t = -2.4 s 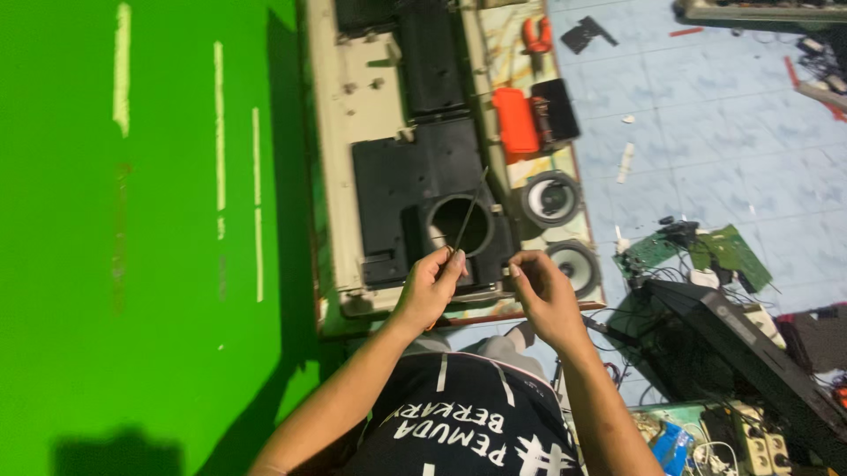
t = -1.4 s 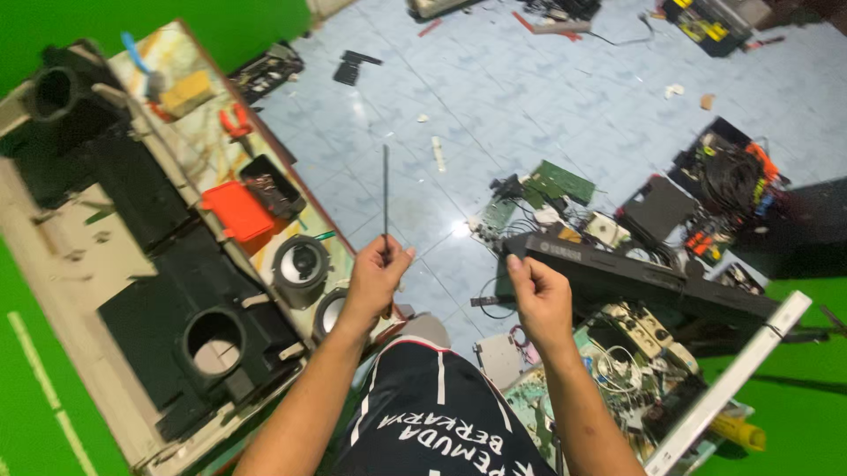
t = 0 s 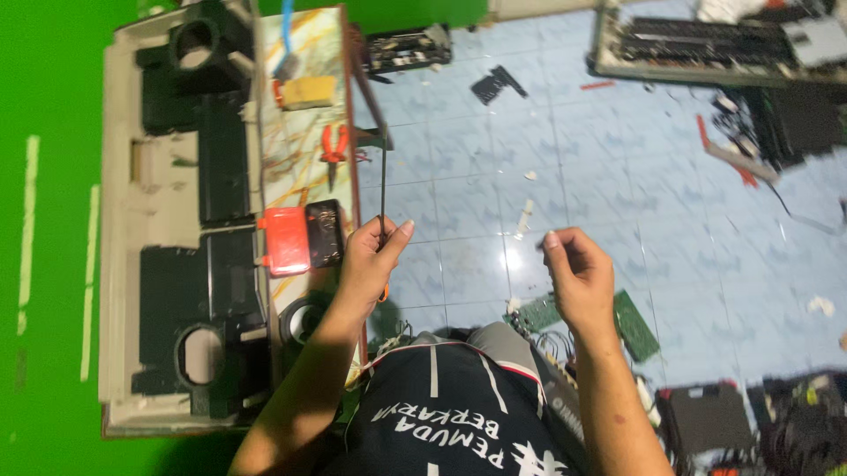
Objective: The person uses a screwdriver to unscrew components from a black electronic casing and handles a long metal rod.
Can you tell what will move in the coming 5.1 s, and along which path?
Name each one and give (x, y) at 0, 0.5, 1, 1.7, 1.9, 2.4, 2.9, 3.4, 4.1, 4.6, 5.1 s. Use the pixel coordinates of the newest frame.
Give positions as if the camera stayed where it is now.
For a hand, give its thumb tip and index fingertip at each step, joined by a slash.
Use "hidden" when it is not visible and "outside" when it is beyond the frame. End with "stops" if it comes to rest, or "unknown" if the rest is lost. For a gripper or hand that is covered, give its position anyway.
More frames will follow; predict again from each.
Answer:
long screwdriver with orange and black handle: (383, 225) (293, 205) (264, 265) (282, 254) (289, 236) (325, 230) (323, 232) (325, 234) (322, 235) stops
left hand: (409, 227)/(395, 248) (306, 198)/(320, 213) (271, 262)/(285, 249) (278, 240)/(306, 244) (288, 232)/(295, 226) (334, 232)/(341, 232) (334, 234)/(339, 235) (336, 233)/(340, 237) (332, 235)/(334, 238) stops
right hand: (549, 237)/(542, 249) (442, 123)/(442, 118) (312, 135)/(305, 132) (297, 205)/(289, 209) (303, 204)/(289, 210) unknown

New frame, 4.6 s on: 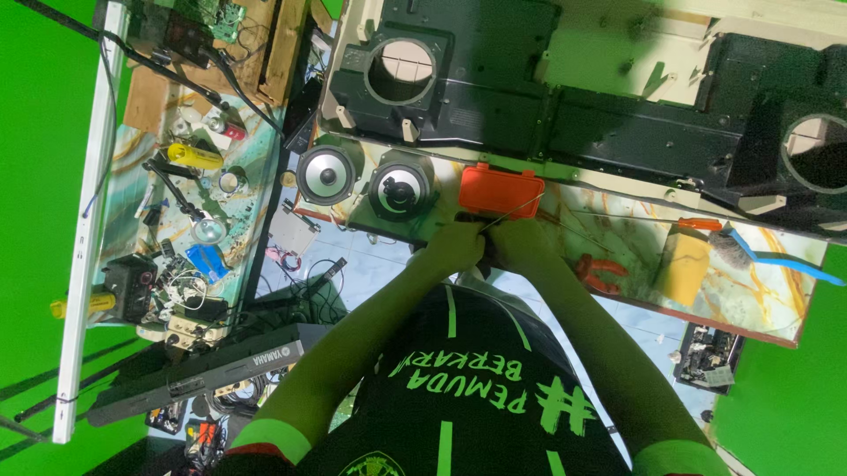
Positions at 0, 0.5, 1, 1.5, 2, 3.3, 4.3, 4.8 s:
long screwdriver with orange and black handle: (488, 225) (491, 221) (490, 223) (491, 223) (491, 222) (487, 220) (495, 215) (464, 207)
left hand: (482, 238)/(483, 235) (480, 236)/(483, 232) (481, 236)/(479, 236) (480, 236)/(482, 231) (481, 235)/(480, 230) (479, 238)/(479, 232) (495, 218)/(493, 211) (441, 224)/(446, 216)

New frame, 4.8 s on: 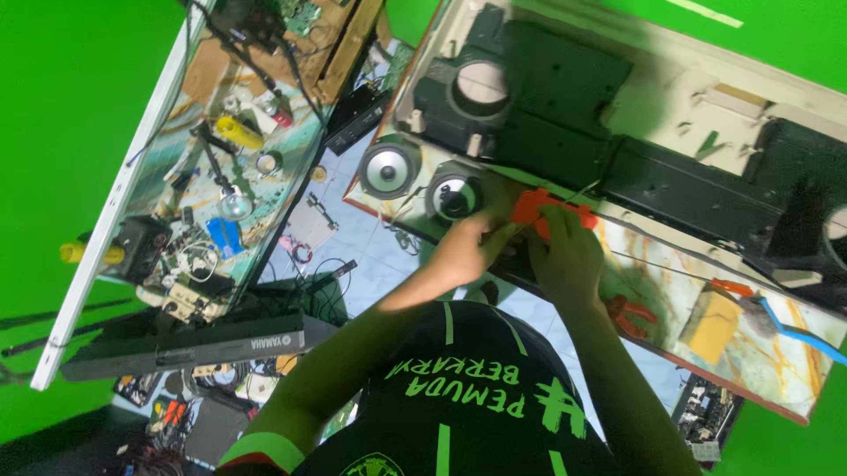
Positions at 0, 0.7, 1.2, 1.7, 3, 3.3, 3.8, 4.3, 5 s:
long screwdriver with orange and black handle: (532, 222) (441, 237) (347, 184) (360, 136) (286, 52) (321, 9) outside outside outside
left hand: (509, 233)/(512, 228) (281, 228)/(292, 225) (199, 228)/(211, 230) (222, 145)/(236, 161) outside/(235, 16) outside outside outside outside
right hand: (533, 234)/(542, 212) (373, 210)/(364, 214) (290, 175)/(289, 180) (278, 133)/(291, 135) outside outside outside outside outside

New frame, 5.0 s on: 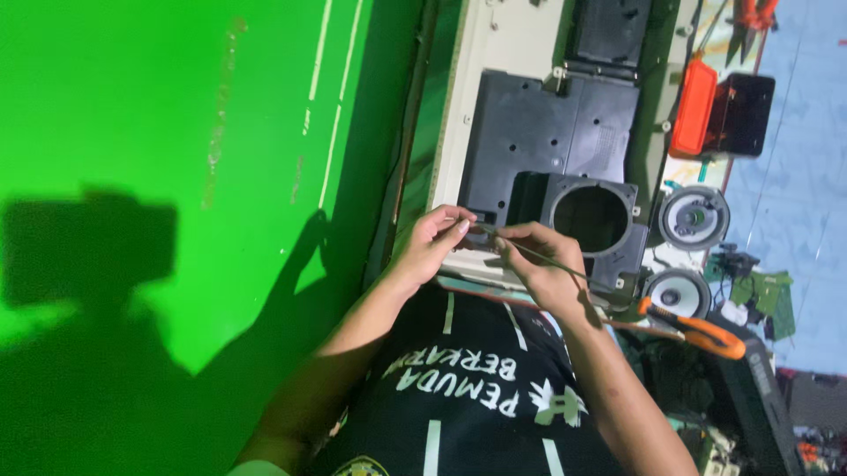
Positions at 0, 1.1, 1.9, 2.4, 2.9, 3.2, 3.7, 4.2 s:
long screwdriver with orange and black handle: (606, 286) (597, 296) (593, 289) (601, 293) (565, 276) (529, 271) (513, 272) (508, 273)
left hand: (467, 226)/(474, 222) (469, 235)/(475, 231) (469, 238)/(472, 235) (473, 239)/(480, 229) (444, 249)/(455, 231) (440, 249)/(456, 226) (432, 252)/(455, 224) (434, 256)/(454, 227)
right hand: (501, 246)/(500, 238) (491, 247)/(492, 242) (489, 246)/(490, 245) (495, 246)/(495, 245) (480, 254)/(484, 248) (468, 256)/(470, 250) (458, 255)/(468, 248) (459, 252)/(465, 245)

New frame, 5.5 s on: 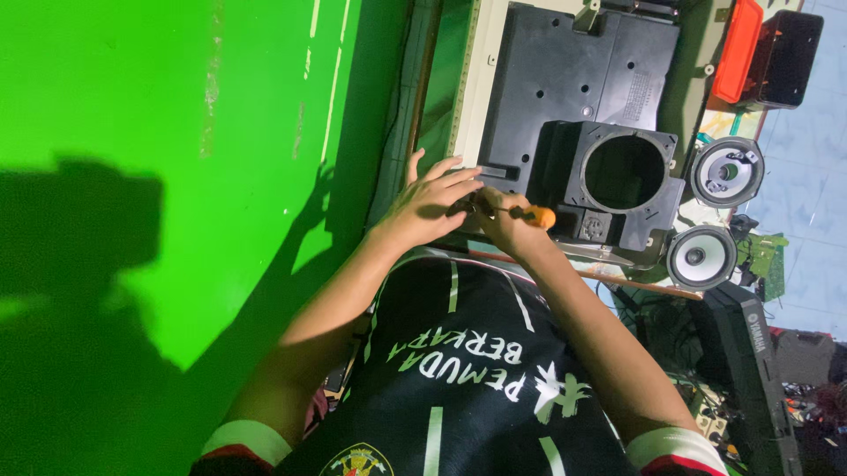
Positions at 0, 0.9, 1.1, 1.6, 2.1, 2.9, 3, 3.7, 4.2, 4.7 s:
long screwdriver with orange and black handle: (516, 213) (497, 195) (501, 197) (509, 206) (510, 200) (501, 201) (502, 202) (507, 203) stops
left hand: (464, 217)/(479, 186) (493, 206)/(509, 183) (493, 208)/(506, 196) (503, 217)/(502, 205) (509, 222)/(507, 189) (485, 210)/(501, 191) (491, 213)/(500, 195) (504, 215)/(506, 203) (497, 214)/(505, 196) (498, 211)/(504, 193)
right hand: (472, 217)/(478, 200) (545, 192)/(534, 168) (513, 209)/(499, 176) (521, 219)/(512, 189) (508, 208)/(515, 185) (517, 214)/(508, 185) (517, 214)/(510, 187) (520, 218)/(507, 188) (533, 224)/(517, 178) (527, 225)/(511, 184)

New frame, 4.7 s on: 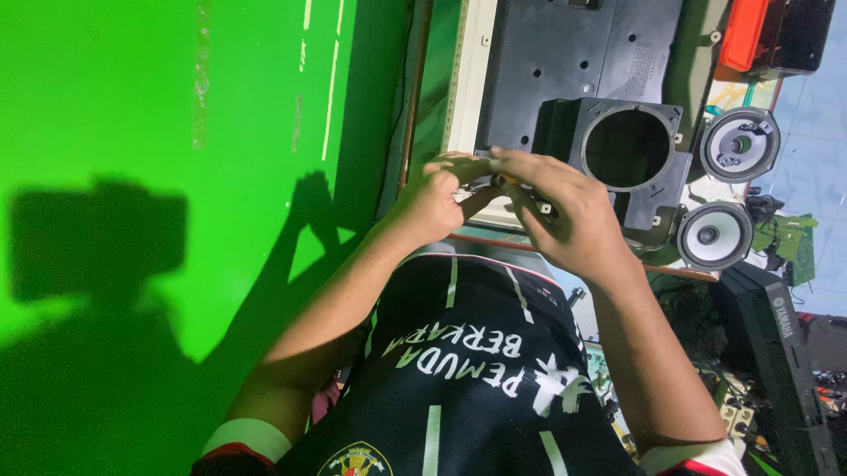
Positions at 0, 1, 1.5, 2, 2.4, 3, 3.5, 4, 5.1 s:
long screwdriver with orange and black handle: (503, 180) (500, 191) (495, 187) (502, 174) (493, 184) (499, 180) (502, 186) (502, 181) (487, 191)
right hand: (518, 202)/(497, 160) (511, 199)/(494, 170) (495, 198)/(497, 177) (505, 182)/(513, 156) (495, 205)/(490, 167) (514, 203)/(505, 161) (504, 202)/(499, 168) (505, 196)/(494, 161) (496, 207)/(482, 174)

